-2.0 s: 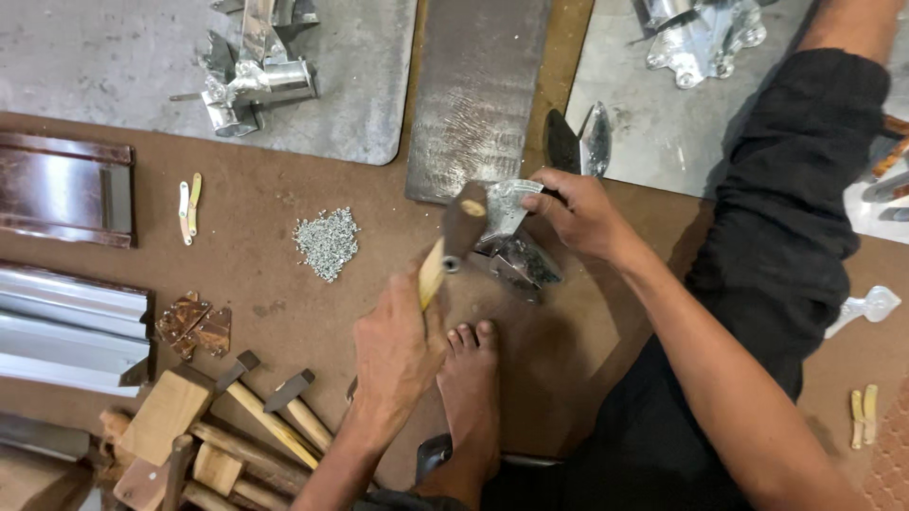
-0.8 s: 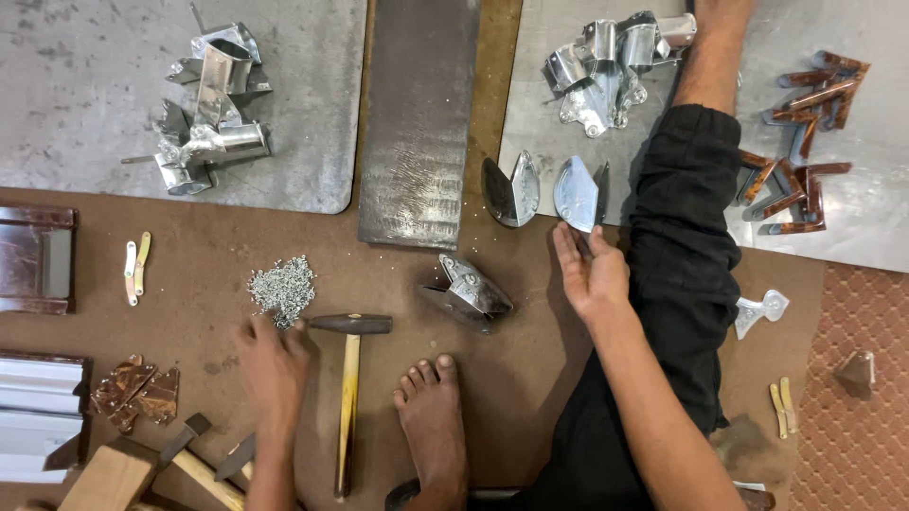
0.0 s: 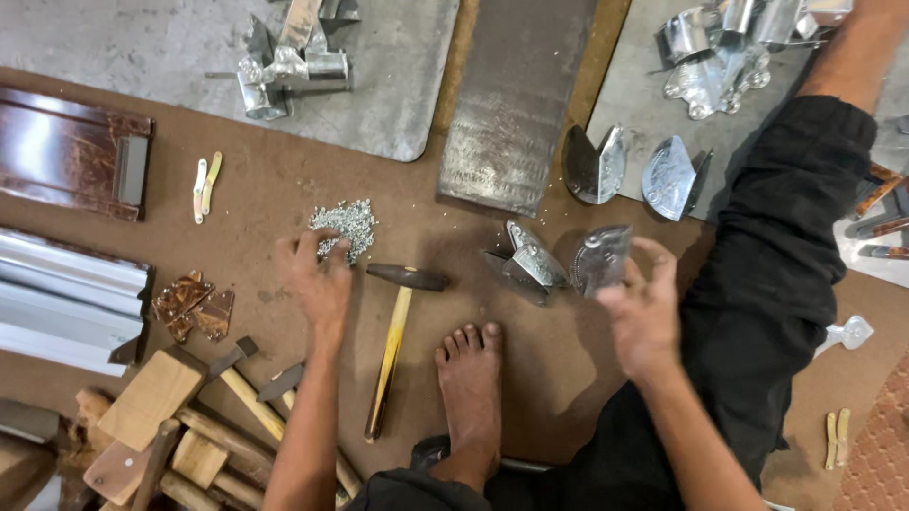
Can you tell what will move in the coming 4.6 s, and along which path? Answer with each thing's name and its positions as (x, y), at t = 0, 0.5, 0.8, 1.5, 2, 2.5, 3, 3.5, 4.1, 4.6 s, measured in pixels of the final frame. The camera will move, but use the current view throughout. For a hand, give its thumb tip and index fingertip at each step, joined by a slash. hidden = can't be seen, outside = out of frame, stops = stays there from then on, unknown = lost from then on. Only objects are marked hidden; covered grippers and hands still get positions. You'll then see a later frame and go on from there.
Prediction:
yellow-handled hammer: (396, 324) (396, 324) (393, 326) (444, 227) (424, 292) (373, 312) (373, 312) (396, 323) (449, 294) (421, 326)
folded silver metal corner piece: (602, 261) (606, 201) (525, 172) (509, 178) (508, 174) (603, 224) (659, 156) (488, 157) (485, 156) (484, 165)
left hand: (348, 239)/(337, 228) (471, 211)/(468, 176) (403, 333)/(373, 313) (425, 271)/(424, 222) (427, 300)/(415, 270) (360, 251)/(365, 237) (478, 207)/(472, 181) (408, 336)/(383, 309) (461, 341)/(448, 294) (434, 330)/(421, 324)
right hand: (595, 293)/(628, 239) (642, 192)/(649, 183) (556, 145)/(566, 141) (535, 153)/(539, 156) (531, 153)/(535, 155) (596, 205)/(603, 181) (641, 186)/(628, 174) (517, 171)/(521, 150) (512, 179)/(508, 154) (522, 178)/(520, 156)

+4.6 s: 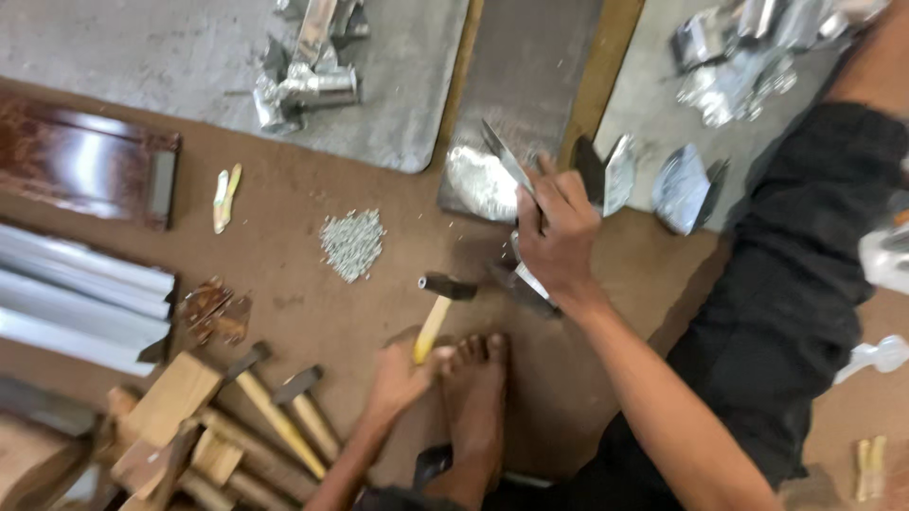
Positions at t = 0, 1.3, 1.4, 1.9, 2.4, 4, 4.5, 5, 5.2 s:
yellow-handled hammer: (429, 335) (407, 273) (407, 273) (412, 321) (434, 252) (403, 330) (399, 324) (394, 317) (392, 314)
folded silver metal corner piece: (490, 176) (613, 202) (619, 193) (534, 197) (529, 196) (601, 177) stops
folded silver metal corner piece: (528, 278) (528, 278) (528, 278) (528, 278) (528, 278) (533, 265) (579, 230) (640, 185) (575, 167)
left hand: (444, 337)/(432, 331) (491, 191)/(495, 176) (482, 210)/(472, 178) (422, 338)/(398, 310) (432, 294)/(422, 244) (335, 264)/(337, 242) outside (462, 304)/(454, 286) (406, 330)/(392, 316)
right hand: (529, 189)/(526, 167) (627, 194)/(633, 184) (632, 184)/(643, 175) (556, 173)/(562, 159) (559, 175)/(548, 163) (531, 303)/(545, 249) (755, 196)/(734, 146) (691, 184)/(675, 168) (598, 156)/(616, 150)

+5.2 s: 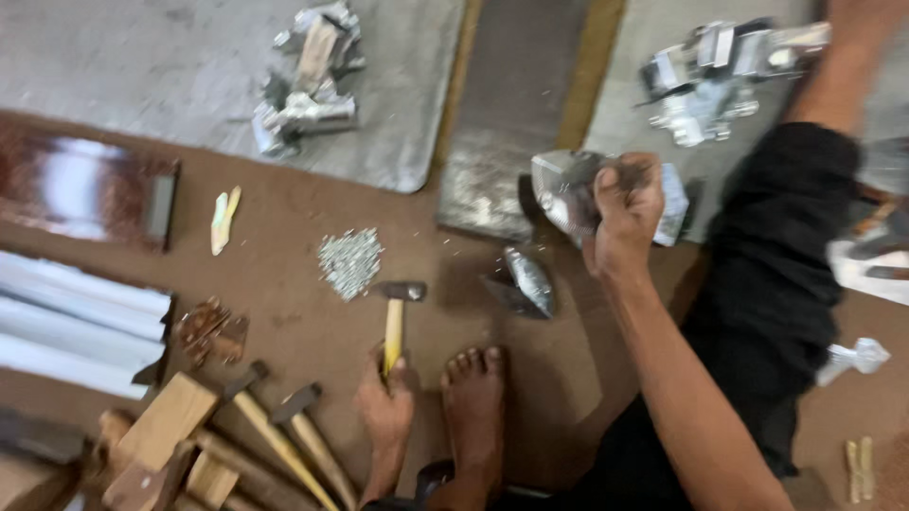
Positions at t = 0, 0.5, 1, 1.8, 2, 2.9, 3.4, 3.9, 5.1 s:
yellow-handled hammer: (393, 341) (428, 296) (422, 320) (422, 348) (393, 351) (393, 351) (425, 296) (411, 306) (408, 334)
folded silver metal corner piece: (579, 187) (495, 202) (501, 204) (504, 201) (520, 202) (561, 165) (483, 187) (485, 183) (570, 176)
left hand: (406, 358)/(392, 343) (416, 309)/(404, 281) (430, 300)/(405, 282) (434, 351)/(423, 350) (372, 295)/(362, 273) (441, 290)/(424, 265) (425, 340)/(404, 310) (430, 333)/(421, 309) (350, 278)/(348, 261)
right hand: (602, 176)/(619, 170) (523, 187)/(532, 188) (525, 183)/(532, 188) (528, 180)/(536, 182) (538, 208)/(568, 180) (576, 195)/(580, 199) (516, 203)/(515, 182) (516, 208)/(510, 179) (581, 212)/(570, 206)

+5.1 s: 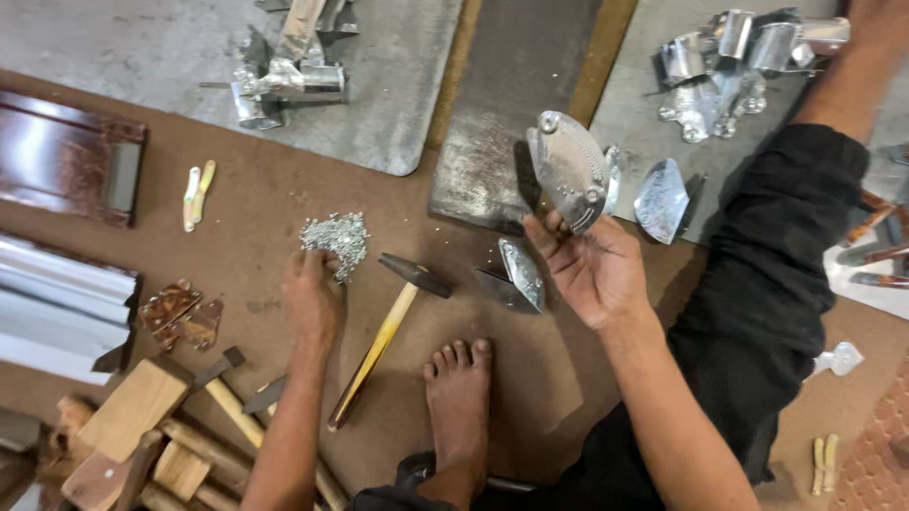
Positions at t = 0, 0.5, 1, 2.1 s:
yellow-handled hammer: (389, 324) (387, 326) (385, 328) (413, 266)
folded silver metal corner piece: (570, 169) (576, 205) (513, 205) (509, 209)
left hand: (328, 262)/(327, 244) (433, 230)/(445, 197) (385, 352)/(369, 321) (420, 314)/(403, 282)
right hand: (577, 207)/(566, 199) (603, 183)/(609, 183) (545, 183)/(548, 174) (536, 199)/(533, 181)

